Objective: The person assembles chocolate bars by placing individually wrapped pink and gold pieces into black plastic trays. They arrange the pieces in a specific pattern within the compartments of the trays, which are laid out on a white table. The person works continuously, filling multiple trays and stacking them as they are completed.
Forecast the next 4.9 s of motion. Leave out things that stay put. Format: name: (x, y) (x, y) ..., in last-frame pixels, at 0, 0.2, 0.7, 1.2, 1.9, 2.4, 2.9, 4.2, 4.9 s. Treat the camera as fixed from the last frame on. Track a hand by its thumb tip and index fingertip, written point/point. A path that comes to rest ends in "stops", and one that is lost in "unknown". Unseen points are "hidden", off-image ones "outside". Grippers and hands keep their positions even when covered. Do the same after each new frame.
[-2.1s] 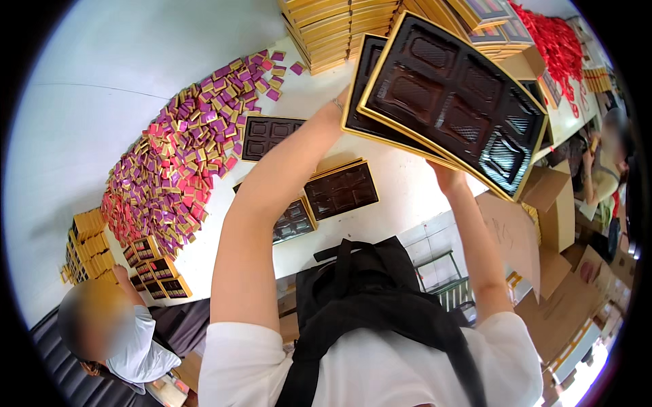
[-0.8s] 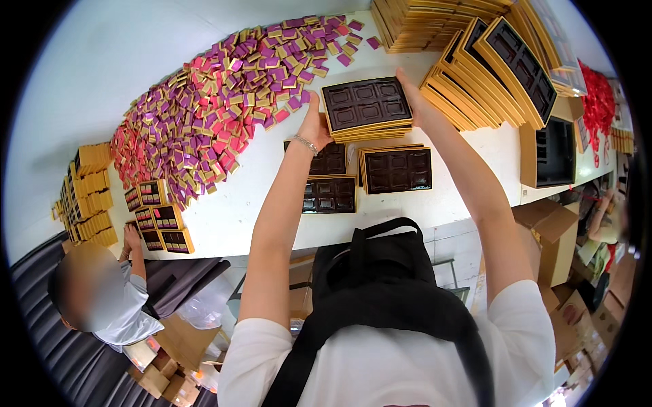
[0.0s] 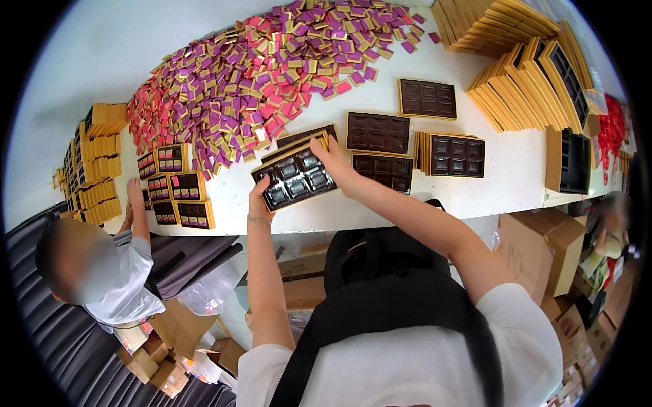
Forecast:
black tray with gold rim: (295, 176) (295, 209) (305, 221) (308, 204) (352, 88) (375, 110) stops
black tray with gold rim: (456, 156) (456, 156) (456, 156) (456, 156) (456, 156) (456, 156) (433, 55) (428, 77) (428, 77)
black tray with gold rim: hidden hidden hidden hidden (439, 212) (441, 191) stops
left hand: (264, 176)/(276, 168) (267, 199)/(278, 193) (277, 211)/(280, 196) (282, 208)/(286, 201) (333, 75)/(311, 73) (418, 152)/(425, 115) (413, 76)/(427, 43) (340, 87)/(338, 81) (351, 108)/(346, 109)
right hand: (308, 144)/(314, 141) (311, 175)/(314, 172) (322, 199)/(327, 188) (349, 206)/(352, 183) (446, 225)/(435, 190) (438, 215)/(433, 184) (447, 161)/(450, 136) (347, 74)/(346, 67) (383, 95)/(386, 92)

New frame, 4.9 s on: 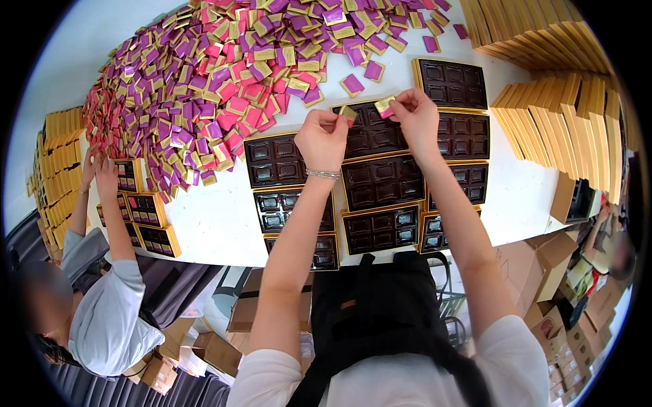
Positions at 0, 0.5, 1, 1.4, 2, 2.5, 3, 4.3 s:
pink and gold wrapped chocolate: (386, 107) (373, 117) stops
pink and gold wrapped chocolate: hidden hidden hidden (241, 90) (248, 123) (260, 157) (261, 150) (261, 150)
pink and gold wrapped chocolate: hidden hidden hidden hidden (290, 115) (309, 143) stops
pink and gold wrapped chocolate: hidden hidden hidden hidden hidden (306, 174) (312, 166) (287, 143)
left hand: (344, 118)/(337, 119) (364, 150)/(360, 116) (274, 109)/(267, 79) (249, 96)/(243, 80) (249, 128)/(257, 132) (258, 155)/(243, 161) (272, 156)/(249, 165) (260, 201)/(258, 207)
right hand: (388, 101)/(393, 98) (371, 149)/(376, 114) (294, 110)/(289, 99) (278, 98)/(280, 91) (299, 113)/(301, 122) (314, 162)/(307, 165) (326, 170)/(317, 162) (293, 178)/(289, 145)

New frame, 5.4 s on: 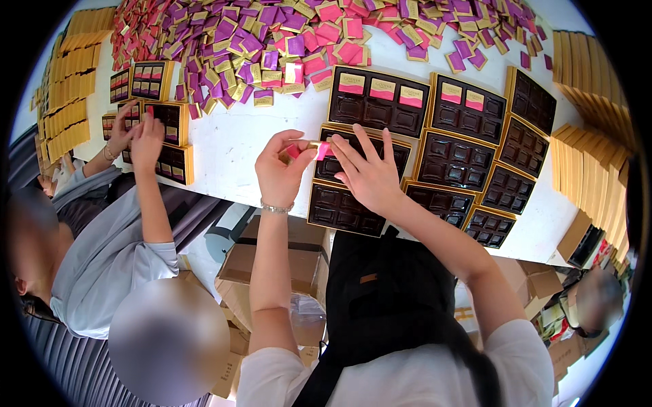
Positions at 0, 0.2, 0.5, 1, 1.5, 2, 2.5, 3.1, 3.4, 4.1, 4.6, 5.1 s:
pink and gold wrapped chocolate: (321, 151) (337, 147) stops
pink and gold wrapped chocolate: hidden hidden (365, 153) (388, 158) (390, 157) stops
pink and gold wrapped chocolate: hidden hidden hidden hidden hidden (295, 74) (287, 73) (323, 204) (332, 199) (327, 196) stops
pink and gold wrapped chocolate: hidden hidden hidden hidden hidden hidden (343, 37) (383, 197) (350, 198) stops
pink and gold wrapped chocolate: hidden hidden hidden hidden hidden hidden hidden hidden hidden hidden (286, 105) (268, 119)
left hand: (310, 150)/(306, 138) (330, 138)/(328, 130) (363, 149)/(371, 134) (369, 153)/(379, 131) (360, 194)/(358, 148) (307, 103)/(294, 85) (305, 79)/(286, 62) (317, 208)/(331, 194) (321, 208)/(331, 188) (310, 157)/(306, 141) (293, 114)/(287, 95) (280, 123)/(261, 111)
right hand: (341, 175)/(336, 147) (344, 188)/(350, 153) (378, 203)/(382, 180) (393, 194)/(398, 167) (368, 202)/(380, 160) (377, 101)/(378, 87) (352, 40)/(354, 41) (392, 197)/(387, 185) (360, 218)/(364, 196) (356, 231)/(353, 203) (344, 225)/(342, 203) (305, 127)/(308, 110)

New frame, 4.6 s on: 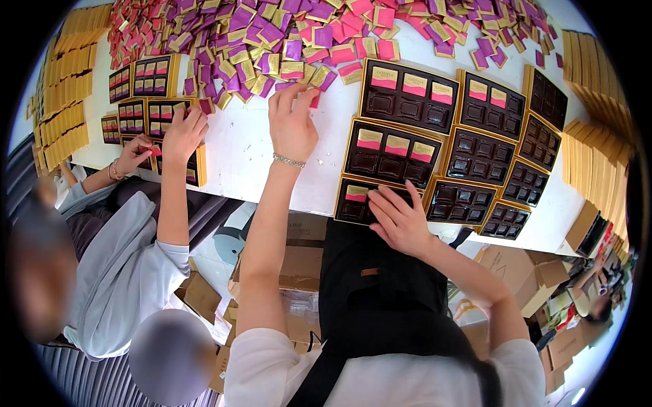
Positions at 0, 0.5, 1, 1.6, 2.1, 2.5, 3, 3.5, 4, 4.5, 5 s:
pink and gold wrapped chocolate: (312, 99) (290, 113) (391, 210) (401, 194) (394, 194) (405, 202) stops
pink and gold wrapped chocolate: hidden (334, 86) (400, 95) (478, 117) (459, 140) (469, 145) stops
pink and gold wrapped chocolate: hidden hidden hidden hidden hidden hidden (362, 49) (457, 127) (477, 146) (473, 144) hidden
pink and gold wrapped chocolate: hidden hidden hidden hidden hidden hidden (389, 50) (488, 135) (501, 161) hidden hidden
left hand: (317, 108)/(312, 88) (301, 117)/(281, 105) (382, 206)/(389, 195) (396, 230)/(408, 201) (394, 229)/(401, 198) (358, 100)/(373, 80) (353, 52)/(361, 34) (459, 130)/(456, 117) (474, 178)/(484, 150) (465, 192)/(478, 150) (473, 194)/(485, 150)
right hand: (373, 222)/(372, 200) (330, 122)/(333, 104) (326, 92)/(322, 80) (490, 135)/(478, 123) (475, 156)/(460, 143) (450, 101)/(440, 89) (399, 47)/(397, 37) (493, 141)/(491, 137) (494, 181)/(497, 161) (464, 177)/(488, 146) (479, 175)/(497, 151)

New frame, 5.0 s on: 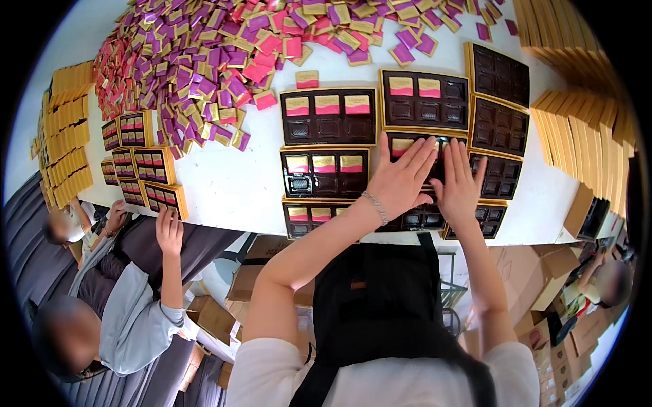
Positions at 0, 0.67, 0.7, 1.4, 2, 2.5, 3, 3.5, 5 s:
pink and gold wrapped chocolate: hidden hidden hidden (393, 201) (380, 196) (390, 208) stops
pink and gold wrapped chocolate: hidden hidden hidden hidden hidden (306, 57) (330, 67) (450, 206) (436, 208)
pink and gold wrapped chocolate: hidden hidden hidden hidden hidden hidden (276, 73) (397, 186) (466, 217)
pink and gold wrapped chocolate: hidden hidden hidden hidden hidden hidden (266, 60) (402, 165) (480, 216)
left hand: (426, 198)/(431, 149) (301, 79)/(288, 73) (299, 78)/(286, 72) (389, 203)/(388, 196) (390, 234)/(394, 201) (268, 76)/(259, 58) (266, 61)/(266, 58) (395, 165)/(396, 158) (470, 205)/(469, 199)
right hand: (433, 177)/(450, 147) (305, 57)/(313, 39) (301, 56)/(311, 38) (411, 208)/(412, 199) (400, 234)/(408, 198) (347, 93)/(344, 78) (335, 67)/(334, 60) (452, 205)/(447, 196) (483, 216)/(484, 208)

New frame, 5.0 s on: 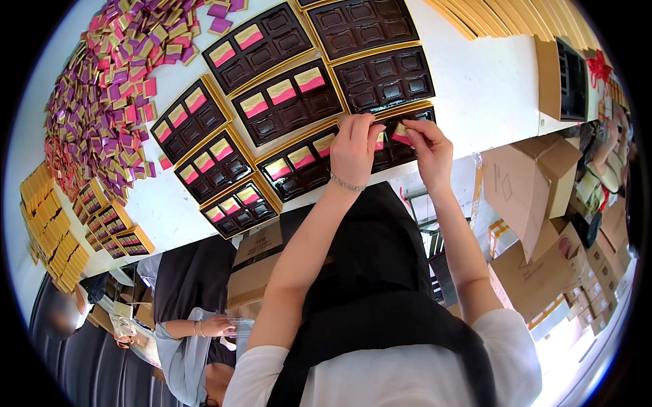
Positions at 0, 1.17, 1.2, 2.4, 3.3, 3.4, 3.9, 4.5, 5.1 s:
pink and gold wrapped chocolate: (165, 162) (165, 164) (167, 162) (347, 110) (355, 74) (349, 72) hidden hidden hidden
pink and gold wrapped chocolate: hidden hidden hidden (423, 105) (418, 126) (419, 127) (407, 123) hidden hidden
pink and gold wrapped chocolate: hidden hidden hidden hidden hidden hidden hidden (180, 50) (168, 74)
left hand: (379, 126)/(371, 119) (172, 166)/(163, 155) (173, 163)/(164, 153) (342, 115)/(338, 98) (370, 121)/(371, 80) (371, 120)/(366, 75) (194, 62)/(188, 57) (187, 52)/(173, 46) (173, 76)/(156, 67)
right hand: (409, 131)/(406, 122) (231, 104)/(216, 98) (202, 108)/(191, 102) (430, 101)/(414, 97) (417, 159)/(415, 125) (417, 160)/(416, 124) (300, 40)/(290, 29) (202, 46)/(209, 25) (197, 34)/(191, 20)

